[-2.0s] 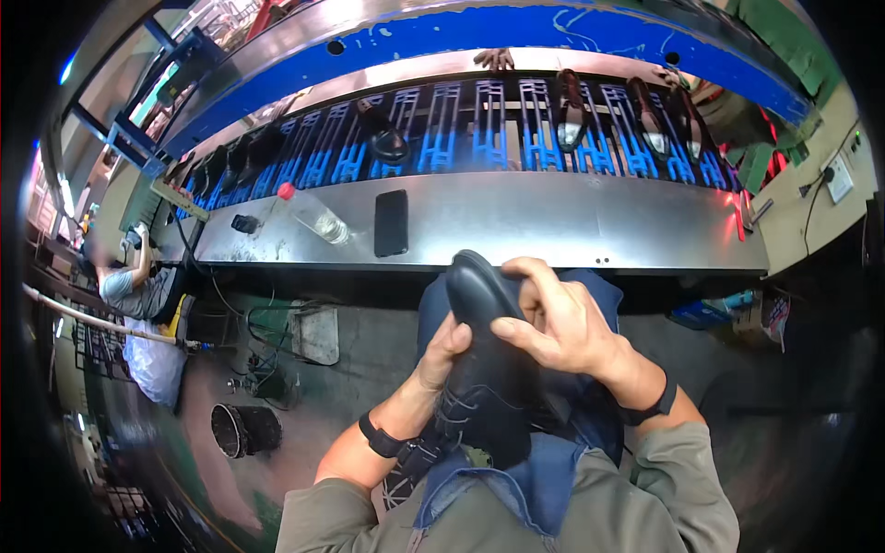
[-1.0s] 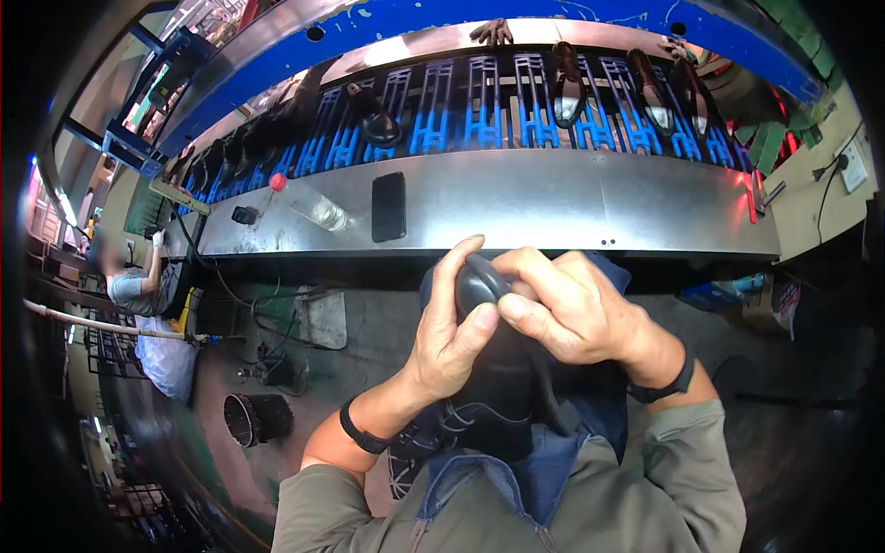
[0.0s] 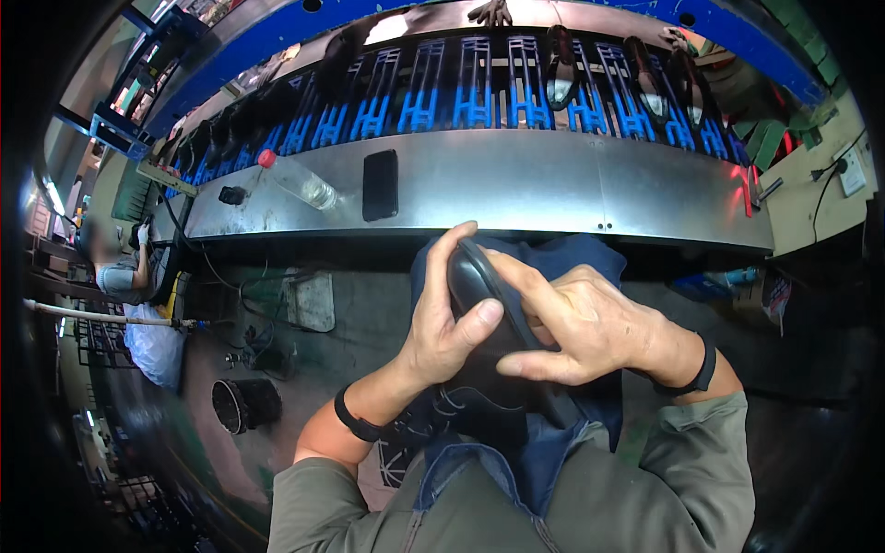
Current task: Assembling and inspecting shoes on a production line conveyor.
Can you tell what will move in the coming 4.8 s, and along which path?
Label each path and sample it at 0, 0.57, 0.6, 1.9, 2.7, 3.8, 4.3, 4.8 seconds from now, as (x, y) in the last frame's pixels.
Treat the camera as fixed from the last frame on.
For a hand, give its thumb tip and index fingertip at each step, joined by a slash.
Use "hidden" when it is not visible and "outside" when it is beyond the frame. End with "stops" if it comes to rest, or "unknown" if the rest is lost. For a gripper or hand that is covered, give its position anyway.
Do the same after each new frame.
black leather shoe with sole: (491, 343) (504, 337) (507, 335) (532, 161) (551, 188) (645, 300) (662, 258) (556, 113)
left hand: (500, 308)/(471, 226) (460, 271)/(476, 249) (456, 273)/(485, 255) (526, 268)/(511, 237) (524, 280)/(485, 231) (498, 292)/(533, 311) (564, 358)/(584, 297) (525, 151)/(510, 144)
right hand: (509, 359)/(508, 268) (516, 368)/(523, 304) (524, 380)/(528, 321) (540, 265)/(548, 234) (514, 221)/(506, 235) (649, 322)/(629, 296) (654, 289)/(628, 294) (618, 145)/(602, 152)

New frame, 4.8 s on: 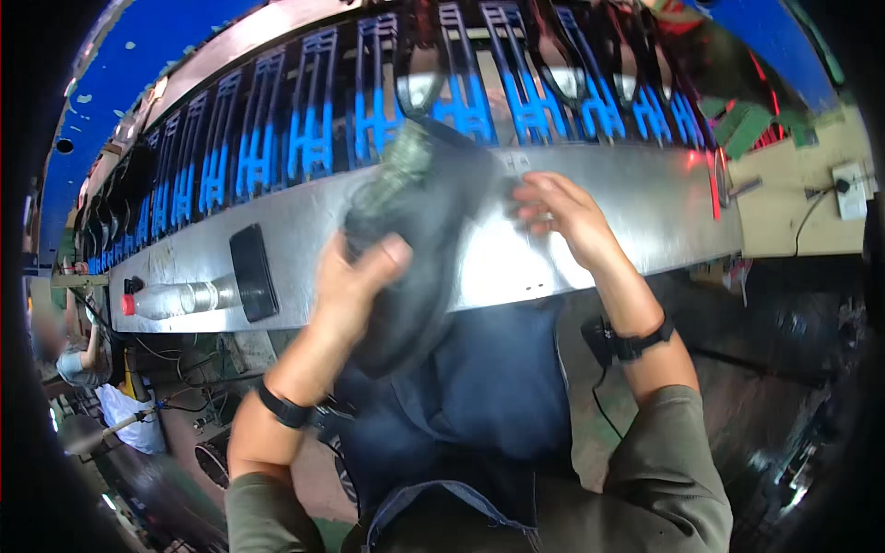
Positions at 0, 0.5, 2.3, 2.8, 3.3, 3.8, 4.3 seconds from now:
black leather shoe with sole: (415, 249) (279, 129) (245, 131) stops
black lace-up shoe upper on last: (419, 66) (420, 54) (583, 518) (698, 540) (645, 393) (625, 450) (462, 505)
black rubber sole: hidden hidden hidden hidden hidden (603, 461) (339, 449)
left hand: (396, 246)/(379, 216) (296, 163)/(266, 131) (528, 479)/(521, 378) (695, 422)/(643, 392) unknown
right hand: (544, 178)/(521, 181) (409, 93)/(446, 47) (625, 419)/(627, 412) (639, 446)/(689, 402) (639, 370)/(581, 350) (630, 378)/(574, 383) (557, 394)/(470, 406)

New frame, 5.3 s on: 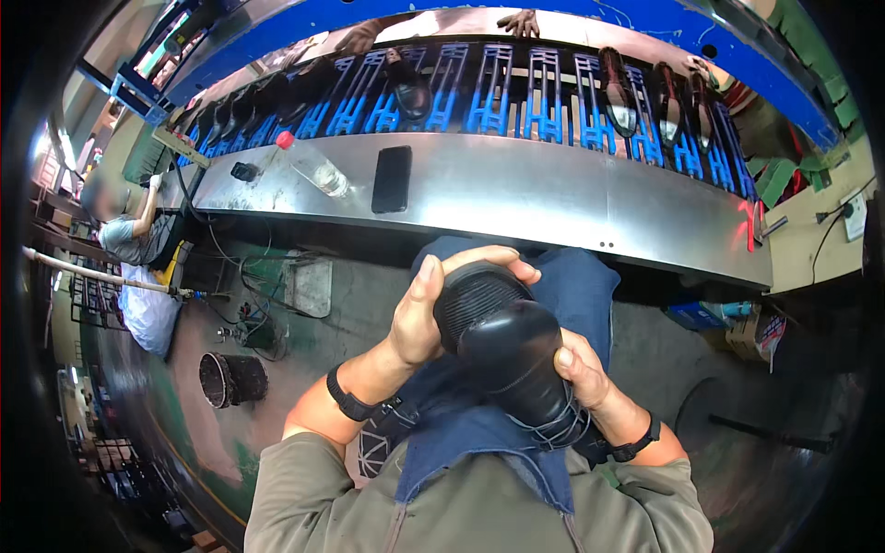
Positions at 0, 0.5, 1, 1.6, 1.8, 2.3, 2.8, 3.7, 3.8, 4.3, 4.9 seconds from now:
black lace-up shoe upper on last: (519, 362) (526, 371) (524, 367) (532, 381) (543, 376) (554, 363) (592, 347) (572, 326) (526, 304) (492, 335) (489, 343)
black rubber sole: (477, 297) (502, 313) (505, 315) (523, 327) (527, 319) (552, 299) (577, 295) (544, 279) (563, 239) (540, 301) (524, 317)
left hand: (419, 250)/(513, 255) (451, 298)/(537, 289) (464, 302)/(546, 293) (479, 322)/(555, 305) (533, 379)/(538, 292) (562, 358)/(542, 258) (586, 364)/(581, 253) (578, 342)/(542, 237) (537, 288)/(516, 232) (479, 281)/(509, 268) (456, 281)/(506, 290)
right hand: (557, 354)/(513, 329) (569, 365)/(521, 338) (570, 358)/(523, 334) (579, 364)/(527, 342) (575, 365)/(528, 344) (582, 352)/(536, 335) (609, 312)/(554, 312) (604, 308)/(560, 297) (561, 320)/(549, 304) (510, 330)/(533, 259) (508, 342)/(531, 283)

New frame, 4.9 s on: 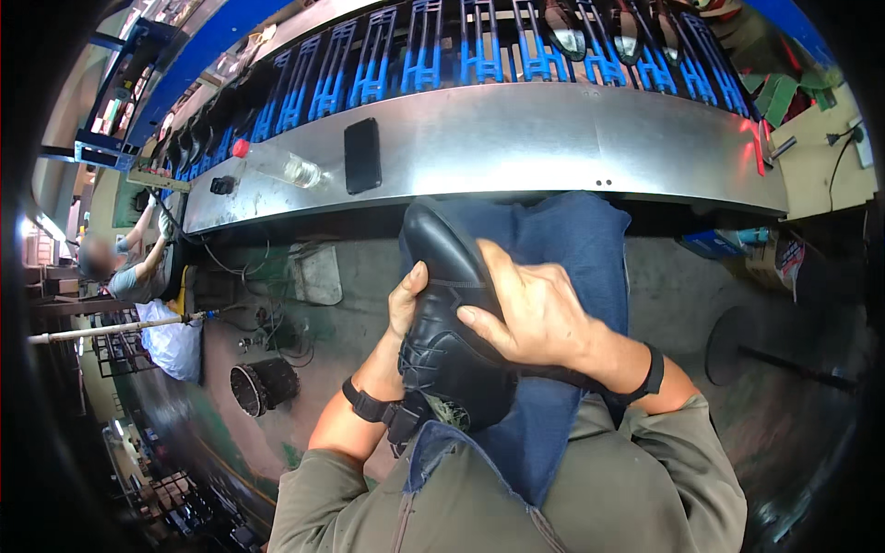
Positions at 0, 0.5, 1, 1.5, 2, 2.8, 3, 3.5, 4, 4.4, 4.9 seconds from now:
black lace-up shoe upper on last: (454, 318) (486, 277) (491, 228) (502, 188) (509, 177) (539, 286) (544, 274) (509, 294) (533, 276) (488, 274) (583, 304)
black rubber sole: (487, 283) (531, 244) (498, 301) (508, 246) (516, 230) (537, 336) (535, 330) (511, 225) (533, 268) (519, 243) (602, 273)
left hand: (407, 256)/(469, 254) (447, 191)/(493, 207) (471, 301)/(457, 246) (509, 245)/(492, 211) (516, 218)/(504, 186) (502, 330)/(517, 248) (528, 347)/(515, 256) (519, 282)/(475, 205) (539, 232)/(510, 181) (476, 255)/(482, 239) (534, 323)/(562, 263)
right hand: (470, 315)/(485, 245) (516, 338)/(477, 315) (477, 245)/(485, 183) (529, 230)/(531, 195) (525, 217)/(534, 184) (585, 294)/(523, 269) (636, 269)/(560, 217) (518, 282)/(526, 189) (549, 225)/(555, 182) (531, 290)/(548, 244) (659, 274)/(625, 270)

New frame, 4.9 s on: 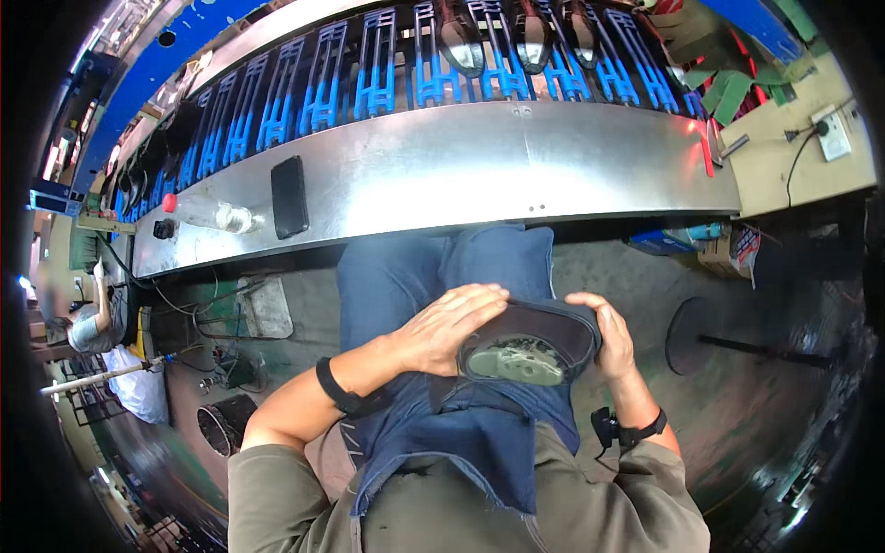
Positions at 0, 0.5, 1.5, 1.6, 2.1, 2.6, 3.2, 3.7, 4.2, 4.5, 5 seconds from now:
black lace-up shoe upper on last: (528, 343) (397, 125) (287, 86) stops
black lace-up shoe upper on last: (459, 39) (459, 39) (542, 145) (532, 149) (540, 144) (512, 367) (513, 336) (446, 420) (447, 420) (448, 418) (454, 435)
black rubber sole: (546, 310) (413, 132) hidden hidden (272, 108) stops
black rubber sole: hidden hidden outside outside (342, 281) (383, 328) (319, 377) (371, 403) (375, 406) (377, 406) (395, 416)
left hand: (480, 363)/(502, 304) (389, 126)/(395, 129) outside outside (425, 393)/(390, 354) (351, 256)/(331, 239) (231, 306)/(298, 279) (326, 371)/(419, 345) (328, 389)/(422, 349) (331, 394)/(426, 352) (397, 443)/(408, 361)
right hand: (608, 304)/(572, 301) (508, 90)/(508, 90) (566, 212)/(594, 185) (560, 209)/(586, 185) (583, 192)/(599, 156) (533, 275)/(528, 259) (555, 304)/(499, 311) (494, 416)/(436, 381) (493, 414)/(438, 389) (493, 411)/(441, 389) (500, 408)/(452, 388)

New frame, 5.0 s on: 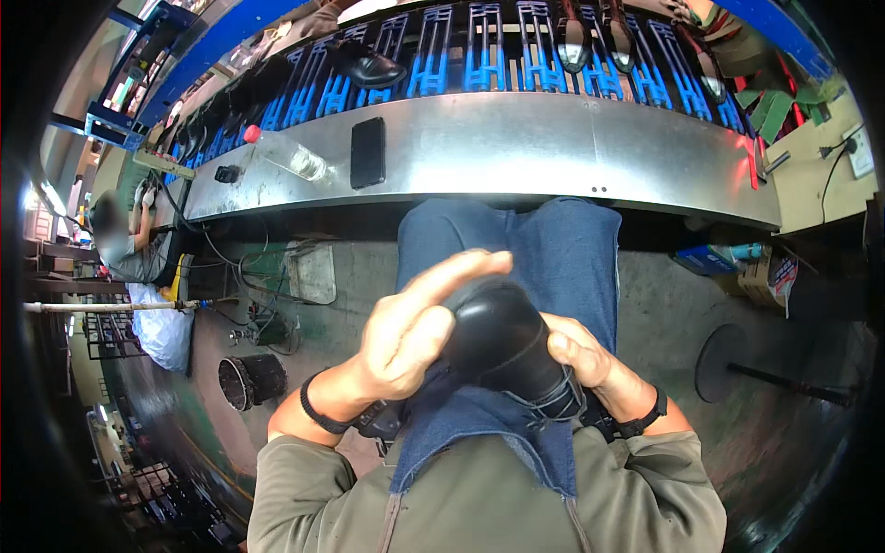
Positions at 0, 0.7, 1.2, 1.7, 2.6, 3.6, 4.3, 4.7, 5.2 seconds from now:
black lace-up shoe upper on last: (509, 346) (554, 310) (576, 309) (475, 268) (457, 317) (486, 285) (506, 268) (519, 247) (525, 192)
black rubber sole: (467, 290) (506, 260) (543, 249) (491, 181) (505, 310) (525, 284) (510, 283) (533, 290) (525, 233)
left hand: (460, 326)/(480, 257) (535, 326)/(498, 233) (541, 296)/(538, 216) (475, 244)/(464, 194) (448, 242)/(414, 167) (465, 212)/(475, 198) (498, 240)/(498, 210) (521, 336)/(524, 292) (518, 232)/(512, 204)
right hand: (551, 335)/(503, 325) (591, 291)/(533, 294) (602, 268)/(548, 265) (504, 288)/(506, 255) (456, 265)/(454, 190) (535, 328)/(532, 293) (520, 242)/(521, 190) (544, 231)/(545, 197) (532, 229)/(545, 203)

